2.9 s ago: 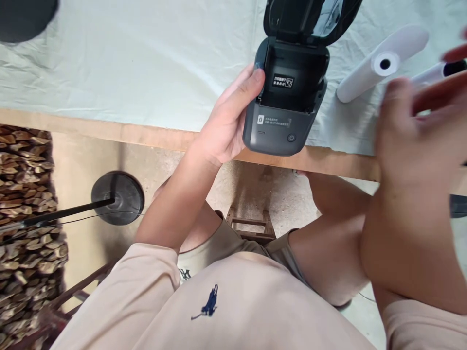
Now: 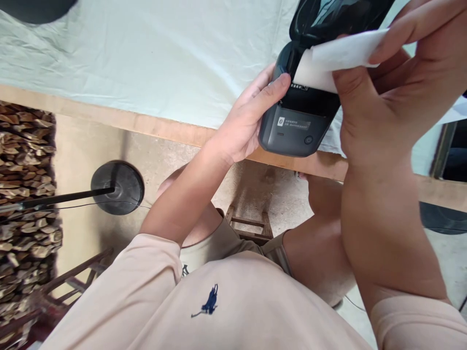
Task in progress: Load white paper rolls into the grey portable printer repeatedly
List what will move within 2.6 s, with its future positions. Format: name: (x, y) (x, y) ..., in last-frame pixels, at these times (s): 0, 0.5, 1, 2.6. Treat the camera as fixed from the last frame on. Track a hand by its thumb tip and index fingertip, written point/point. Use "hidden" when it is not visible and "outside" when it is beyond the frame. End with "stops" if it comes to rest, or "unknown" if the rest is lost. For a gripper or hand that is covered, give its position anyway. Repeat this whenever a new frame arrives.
grey portable printer: (301, 102) (297, 111) (297, 104) (308, 100)
white paper roll with narrow core: (325, 66) (318, 87) (314, 65) (309, 107)
left hand: (288, 73)/(317, 66) (293, 81)/(315, 69) (286, 76)/(314, 66) (272, 124)/(292, 46)
right hand: (357, 48)/(343, 69) (309, 108)/(309, 73) (323, 89)/(343, 64) unknown

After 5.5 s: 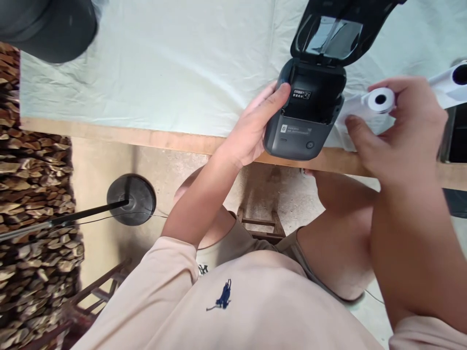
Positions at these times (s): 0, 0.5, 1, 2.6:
white paper roll with wide core: (448, 86) (438, 84) hidden (342, 70)
left hand: (288, 86)/(311, 89) (291, 83)/(311, 87) (293, 86)/(308, 92) (296, 91)/(311, 87)
right hand: (344, 126)/(356, 98) (398, 102)/(451, 59) unknown

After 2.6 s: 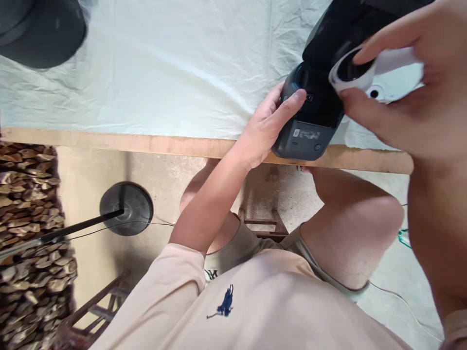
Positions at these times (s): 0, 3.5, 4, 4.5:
white paper roll with narrow core: (375, 94) (375, 94) (366, 90) (347, 81)
white paper roll with wide core: (365, 70) (434, 86) outside hidden
left hand: (302, 92)/(317, 87) (302, 84)/(323, 84) (308, 83)/(328, 83) (298, 82)/(319, 67)
right hand: (343, 97)/(342, 60) (392, 108)/(456, 69) unknown

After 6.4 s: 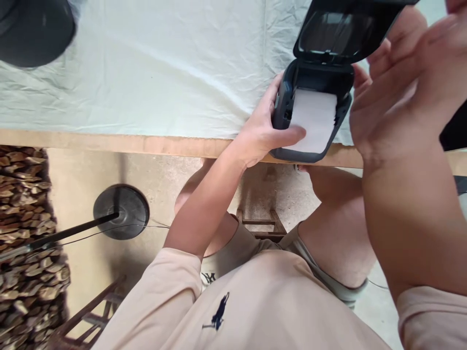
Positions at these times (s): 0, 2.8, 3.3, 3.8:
white paper roll with narrow core: (314, 115) (370, 92) (383, 91) (383, 91)
white paper roll with wide core: (459, 78) (459, 78) (424, 81) (362, 76)
right hand: (446, 21)/outside (348, 111)/(365, 79) (399, 90)/(414, 57) (373, 81)/(357, 59)

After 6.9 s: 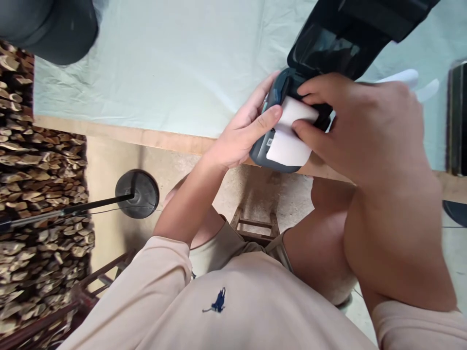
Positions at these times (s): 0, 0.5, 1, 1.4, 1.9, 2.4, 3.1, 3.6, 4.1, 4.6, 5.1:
grey portable printer: (286, 119) (290, 116) (291, 114) (290, 115) (290, 120) (286, 117) (288, 114) (286, 125) (282, 129) (285, 123) (290, 115)
white paper roll with narrow core: (400, 80) (400, 80) (400, 80) (400, 80) (370, 101) (388, 79) (415, 45) (313, 102) (297, 105) (295, 108) (290, 124)
white paper roll with wide core: (296, 119) outside (455, 84) outside stops
left hand: (270, 102)/(292, 69) (272, 87)/(291, 61) (277, 85)/(295, 62) (278, 87)/(290, 64) (279, 90)/(285, 59) (274, 88)/(285, 60) (272, 87)/(286, 75) (278, 92)/(285, 73) (270, 89)/(285, 73) (264, 78)/(285, 74) (281, 132)/(279, 65)
right hand: (299, 124)/(300, 96) outside (407, 104)/(458, 76) (425, 101)/(443, 61) (373, 103)/(361, 99) (351, 107)/(407, 86) (392, 56)/(388, 62) (312, 122)/(324, 101) (299, 130)/(302, 96) (309, 123)/(310, 119) (361, 88)/(410, 11)

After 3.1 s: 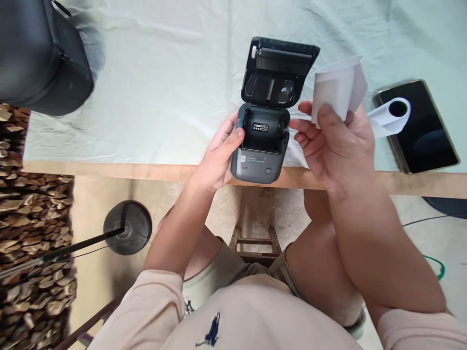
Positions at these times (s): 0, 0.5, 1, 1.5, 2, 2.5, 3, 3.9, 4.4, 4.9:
grey portable printer: (260, 142) (260, 151) (259, 153) (259, 149) (261, 143) (259, 144) (256, 137) (261, 146) (259, 143) (262, 138)
white paper roll with narrow core: (334, 93) (276, 132) (266, 136) (263, 139) (263, 150) (254, 172) (256, 156) (267, 144) (335, 114) (319, 127)
left hand: (242, 125)/(253, 113) (247, 129)/(253, 112) (241, 126)/(254, 111) (234, 120)/(254, 112) (255, 158)/(248, 105) (240, 132)/(250, 107) (213, 115)/(246, 110) (251, 131)/(257, 110) (238, 121)/(258, 110) (245, 121)/(260, 104)
right hand: (321, 101)/(325, 100) (280, 146)/(286, 130) (272, 153)/(268, 127) (276, 149)/(277, 145) (305, 124)/(322, 75) (259, 149)/(275, 103) (273, 142)/(279, 92) (275, 150)/(267, 125) (323, 117)/(334, 102) unknown

